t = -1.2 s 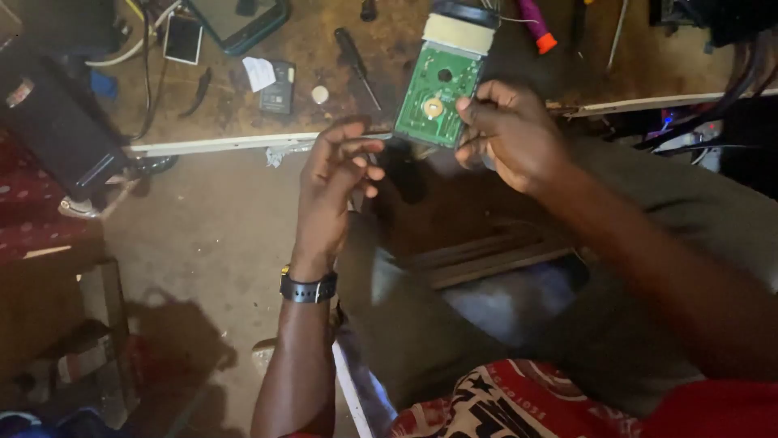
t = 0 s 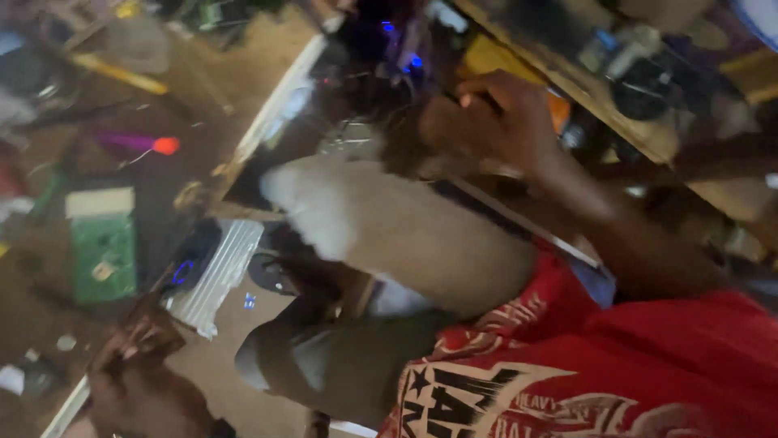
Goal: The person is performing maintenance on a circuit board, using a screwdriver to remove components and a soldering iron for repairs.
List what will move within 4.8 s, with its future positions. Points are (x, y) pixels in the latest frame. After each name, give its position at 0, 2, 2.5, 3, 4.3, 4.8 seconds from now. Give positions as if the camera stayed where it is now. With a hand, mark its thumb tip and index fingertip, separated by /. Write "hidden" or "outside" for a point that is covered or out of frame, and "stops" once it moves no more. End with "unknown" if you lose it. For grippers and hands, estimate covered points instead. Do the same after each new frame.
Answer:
left hand: (132, 344)/(126, 342) (133, 337)/(141, 316) (131, 344)/(143, 324) (145, 339)/(146, 318) (159, 329)/(163, 316) (147, 337)/(155, 318)

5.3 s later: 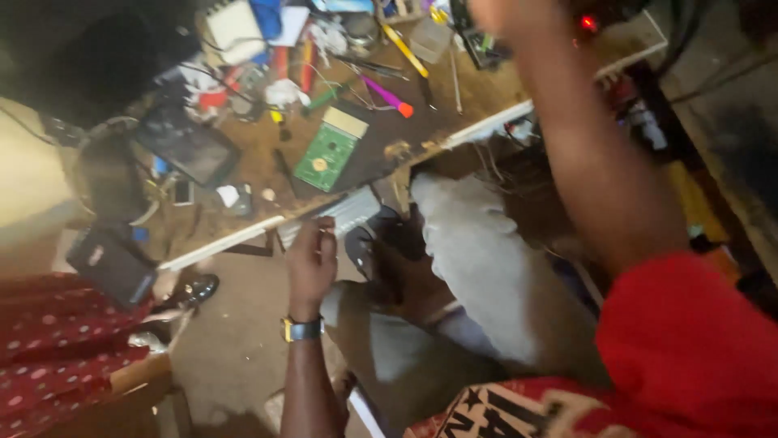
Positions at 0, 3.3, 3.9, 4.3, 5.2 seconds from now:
opened calculator with green circuit board: (332, 147) (332, 147) (332, 147) (332, 147) (351, 143)
left hand: (324, 235)/(334, 226) (373, 241)/(380, 234) (414, 205)/(423, 201) (323, 174)/(323, 168) (328, 171)/(319, 166)
right hand: outside/(428, 0) (732, 156)/outside (645, 132)/(645, 126) unknown

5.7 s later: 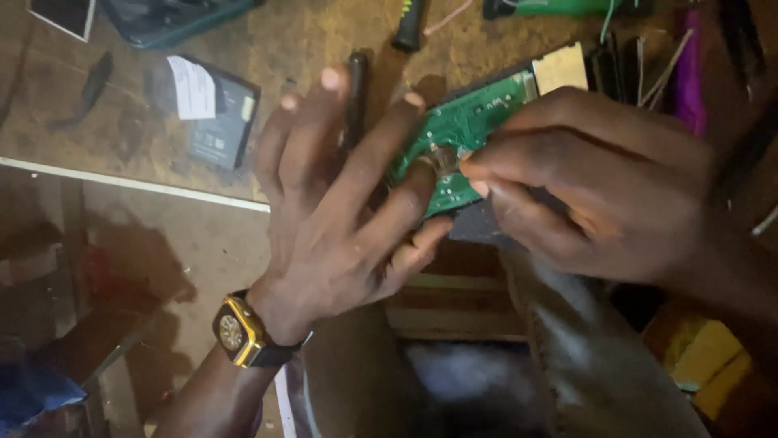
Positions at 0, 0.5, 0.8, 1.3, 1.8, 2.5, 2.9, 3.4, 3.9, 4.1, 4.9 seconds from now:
left hand: (452, 229)/(424, 168) (444, 219)/(437, 160) (444, 217)/(435, 166) stops
right hand: (479, 175)/(471, 170) (484, 163)/(475, 171) (479, 153)/(476, 166) (477, 153)/(472, 163) (477, 155)/(476, 167) (477, 161)/(472, 171) (480, 156)/(475, 169) (479, 159)/(475, 171) (477, 160)/(474, 171) (475, 160)/(475, 171) (473, 166)/(473, 171)

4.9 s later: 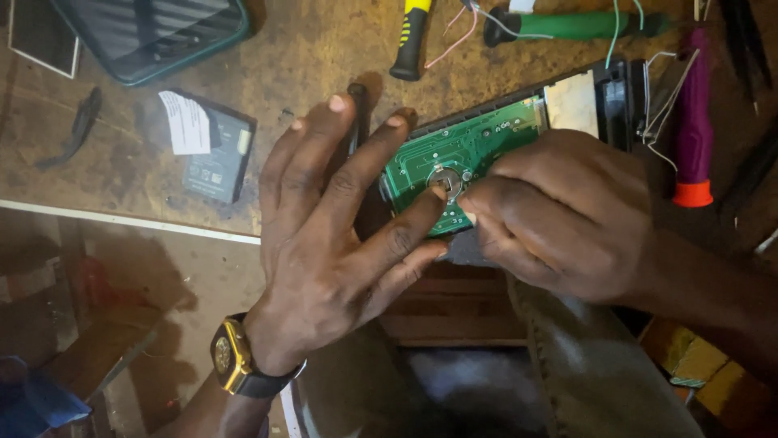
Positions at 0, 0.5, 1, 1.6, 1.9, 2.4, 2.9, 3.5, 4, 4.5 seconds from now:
opened calculator with green circuit board: (511, 150) (505, 147) (493, 142) (480, 133) stops
left hand: (454, 250)/(438, 198) (474, 270)/(435, 194) (479, 285)/(430, 212) (479, 274)/(446, 202) (479, 274)/(445, 205) (483, 273)/(447, 204) stops
right hand: (477, 191)/(477, 195) (515, 208)/(508, 202) (496, 216)/(494, 206) (497, 214)/(478, 196) (495, 216)/(489, 202) (502, 192)/(500, 208) (508, 185)/(496, 211) (508, 187)/(498, 213) (506, 185)/(494, 211) (505, 189)/(501, 217)

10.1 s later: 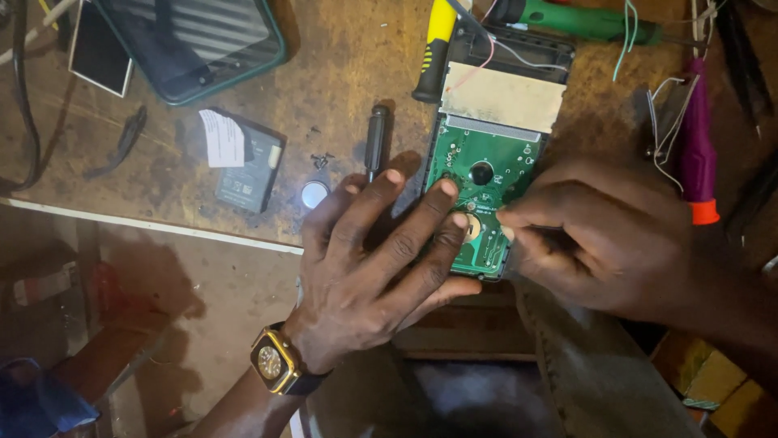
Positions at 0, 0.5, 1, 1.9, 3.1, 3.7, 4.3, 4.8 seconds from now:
right hand: (514, 214)/(508, 215) (512, 240)/(508, 237) (511, 236)/(506, 232) (519, 206)/(505, 226) (511, 210)/(506, 229) stops

